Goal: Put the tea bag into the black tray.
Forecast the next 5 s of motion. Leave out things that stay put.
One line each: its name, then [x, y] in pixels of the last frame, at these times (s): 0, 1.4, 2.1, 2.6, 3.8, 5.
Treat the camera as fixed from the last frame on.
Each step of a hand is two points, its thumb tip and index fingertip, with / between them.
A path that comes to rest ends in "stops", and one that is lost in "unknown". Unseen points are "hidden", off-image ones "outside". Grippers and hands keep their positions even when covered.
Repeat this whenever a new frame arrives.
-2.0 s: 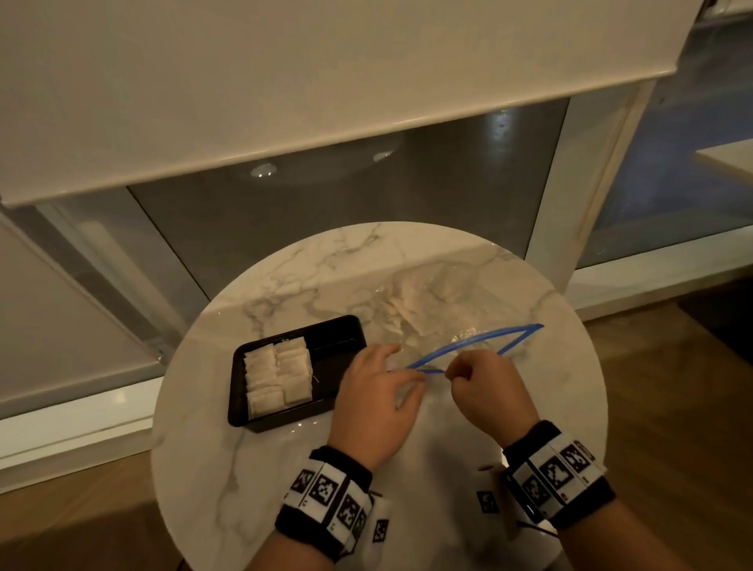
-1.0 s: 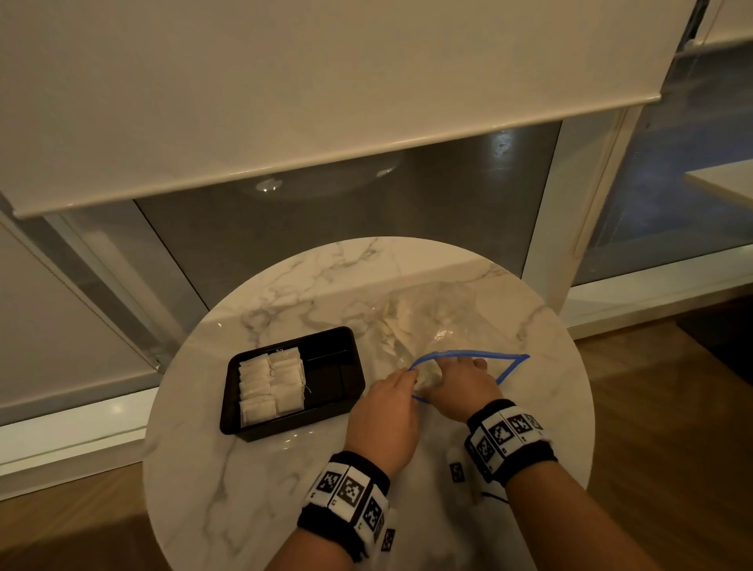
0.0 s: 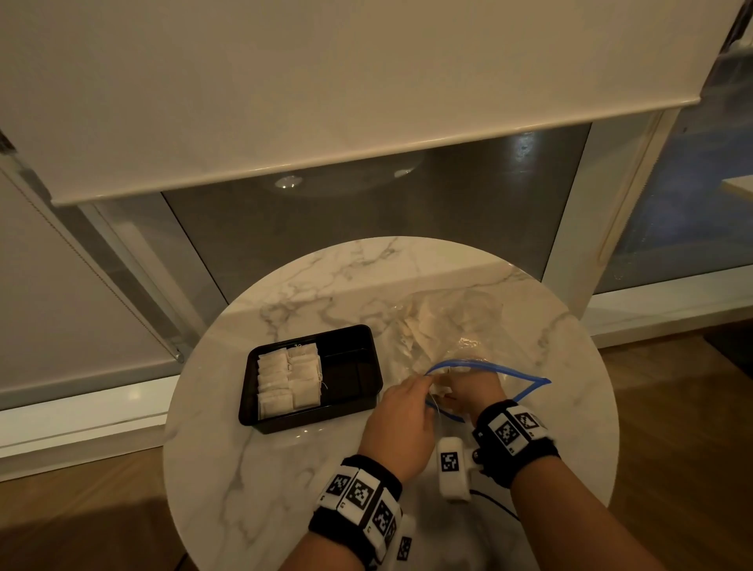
white tea bag: hidden [393, 382] [350, 396] [302, 390] [267, 392] [268, 393]
white tea bag: hidden [410, 380] [381, 400] [352, 383] [309, 385] [305, 395]
left hand: [429, 404]/[440, 369] [401, 383]/[409, 381] [359, 391]/[367, 382] [306, 387]/[320, 384] [292, 392]/[236, 375] [284, 398]/[242, 382]
right hand: [443, 367]/[439, 380] [424, 369]/[408, 380] [389, 389]/[384, 394] [364, 379]/[357, 383] [318, 374]/[310, 364] [316, 391]/[311, 378]

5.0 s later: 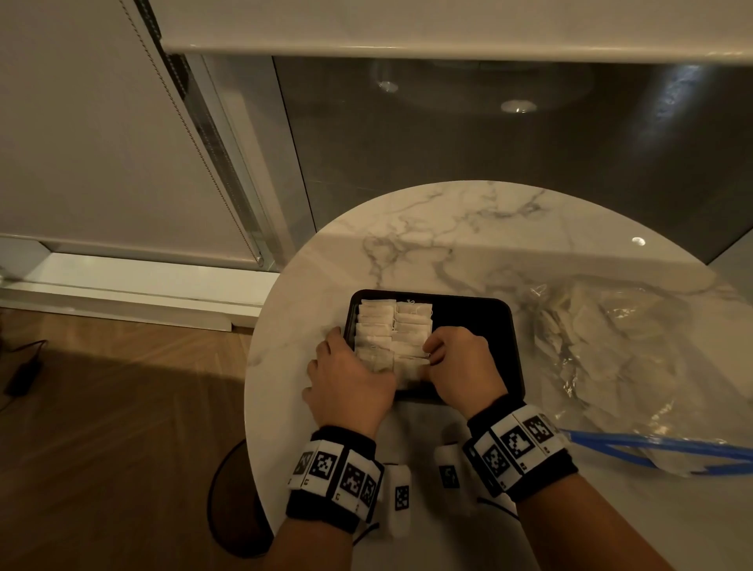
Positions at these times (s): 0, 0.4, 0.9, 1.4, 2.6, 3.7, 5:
clear zip bag with blue seal: [620, 370] [620, 370] [620, 370] [620, 370] [620, 370] [620, 370] [636, 379]
white tea bag: [374, 358] [379, 368] [376, 333] [374, 364] [371, 361] [374, 368] [374, 368]
white tea bag: [411, 369] [410, 368] [412, 346] [437, 346] [412, 371] hidden [412, 371]
left hand: [389, 367]/[341, 330] [357, 328]/[331, 308] [411, 361]/[387, 317] [396, 382]/[391, 376] [401, 389]/[401, 394] [503, 406]/[507, 398] [605, 444]/[641, 403]
right hand: [424, 369]/[423, 352] [427, 336]/[431, 332] [433, 360]/[428, 357] [448, 358]/[446, 352] [414, 383]/[446, 387] [547, 394]/[542, 381] [651, 479]/[617, 469]

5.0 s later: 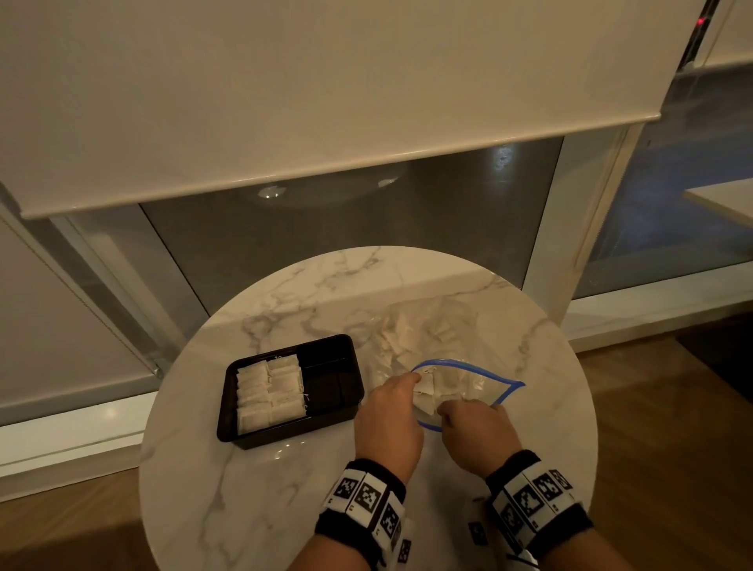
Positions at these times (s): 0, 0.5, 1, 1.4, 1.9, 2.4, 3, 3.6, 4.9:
clear zip bag with blue seal: [438, 356] [436, 354] [434, 355] [440, 348] [431, 334] stops
white tea bag: hidden hidden hidden [446, 423] [405, 449] [388, 440] [361, 388] [313, 362] [315, 369]
white tea bag: hidden hidden hidden [437, 400] [385, 408] [341, 415] [286, 423] [209, 425] [217, 430]
white tea bag: hidden hidden hidden [435, 403] [368, 405] [312, 410] [267, 417] [204, 429] [212, 430]
left hand: [408, 403]/[421, 366] [407, 399]/[421, 372] [399, 400]/[409, 369] [408, 404]/[419, 374] [383, 405]/[388, 405] [326, 402]/[335, 410] [274, 411]/[284, 406] [192, 420]/[210, 415] [201, 422]/[217, 425]
right hand: [451, 417]/[439, 422] [417, 416]/[418, 381] [437, 402]/[427, 394] [437, 411]/[431, 412] [385, 428]/[374, 417] [393, 448]/[375, 389] [359, 386]/[351, 357] [314, 359]/[312, 363] [323, 368]/[332, 361]

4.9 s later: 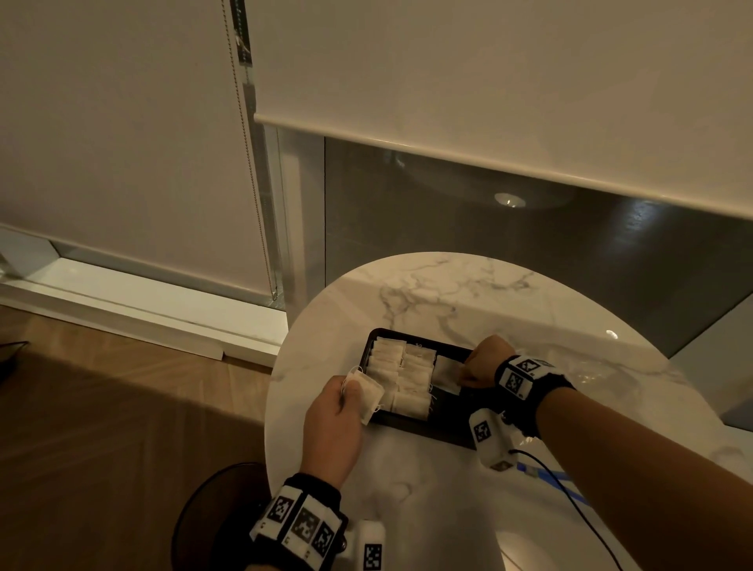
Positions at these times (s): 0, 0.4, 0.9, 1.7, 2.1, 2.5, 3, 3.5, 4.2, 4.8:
white tea bag: [365, 396] [366, 394] [365, 394] [368, 395] [368, 393] [369, 394] [369, 393] [368, 393] [367, 393] [399, 386]
white tea bag: [360, 393] [362, 392] [361, 392] [363, 392] [364, 391] [364, 391] [364, 391] [364, 391] [362, 391] [382, 376]
left hand: [353, 381]/[366, 391] [354, 381]/[366, 391] [354, 381]/[365, 389] [355, 381]/[366, 390] [355, 381]/[366, 388] [356, 382]/[368, 387] [356, 381]/[369, 388] [356, 381]/[368, 387] [354, 380]/[367, 387] [390, 365]/[396, 368]
right hand: [458, 378]/[465, 374] [459, 383]/[463, 376] [440, 391]/[451, 385] [444, 376]/[449, 373] [453, 384]/[455, 387] [462, 378]/[461, 382] [452, 367]/[461, 374] [456, 363]/[459, 369] [458, 374]/[458, 374] [446, 362]/[439, 369]

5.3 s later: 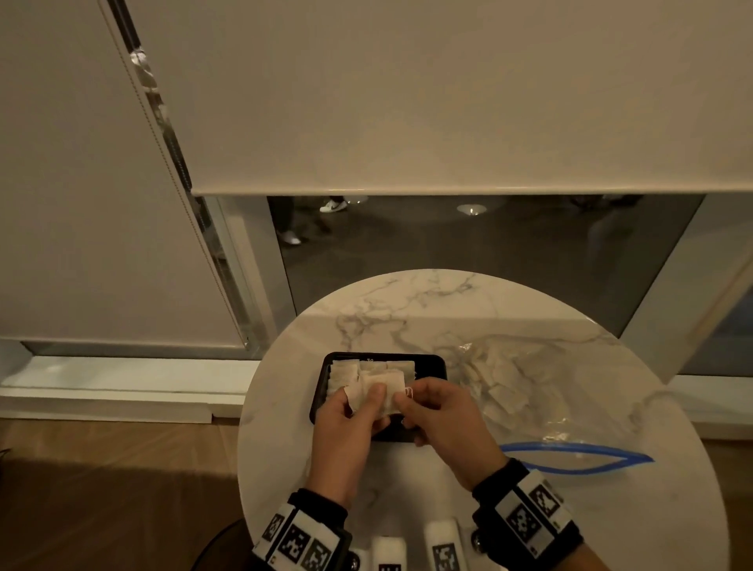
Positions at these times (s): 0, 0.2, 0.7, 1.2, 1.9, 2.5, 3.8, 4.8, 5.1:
white tea bag: [386, 392] [400, 387] [406, 392] [418, 389] [401, 383] stops
white tea bag: [359, 397] [364, 396] [378, 403] [344, 405] [334, 424] [332, 422] [332, 421] [376, 417] [423, 416]
left hand: [379, 388]/[382, 381] [377, 390]/[383, 381] [386, 397]/[392, 384] [348, 396]/[352, 389] [328, 412]/[337, 418] [327, 409]/[336, 420] [326, 409]/[336, 416] [376, 404]/[373, 423] [395, 402]/[403, 421]
right hand: [397, 395]/[395, 399] [415, 390]/[413, 394] [416, 392]/[414, 396] [429, 380]/[426, 381] [410, 381]/[418, 387] [407, 381]/[420, 379] [406, 387]/[422, 376] [388, 416]/[384, 421] [436, 408]/[435, 417]

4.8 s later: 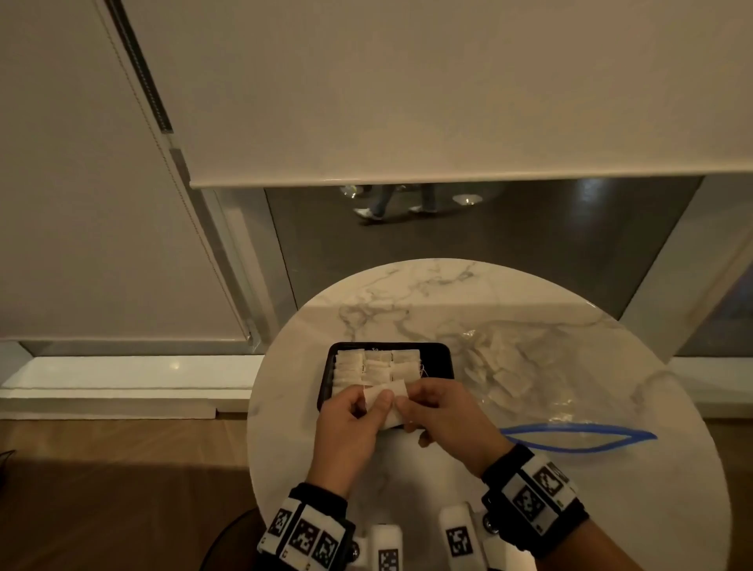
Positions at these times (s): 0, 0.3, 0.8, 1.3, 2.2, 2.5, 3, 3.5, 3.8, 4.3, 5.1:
white tea bag: [386, 403] [431, 401] [449, 402] [456, 400] [463, 388] [443, 372] [411, 379] stops
left hand: [385, 391]/[383, 409] [404, 388]/[412, 406] [425, 393]/[416, 399] [418, 398]/[416, 396] [407, 406]/[405, 404] [401, 413]/[408, 411] [398, 412]/[407, 409] [397, 410]/[406, 407] [397, 409]/[406, 406] [431, 414]/[428, 400] [526, 420]/[528, 390]
right hand: [398, 401]/[394, 407] [444, 393]/[443, 402] [461, 397]/[454, 399] [468, 393]/[461, 395] [476, 383]/[469, 379] [455, 372]/[453, 369] [430, 374]/[426, 368] [421, 378]/[418, 367] [424, 371]/[417, 359] [476, 354]/[476, 348] [558, 438]/[545, 437]

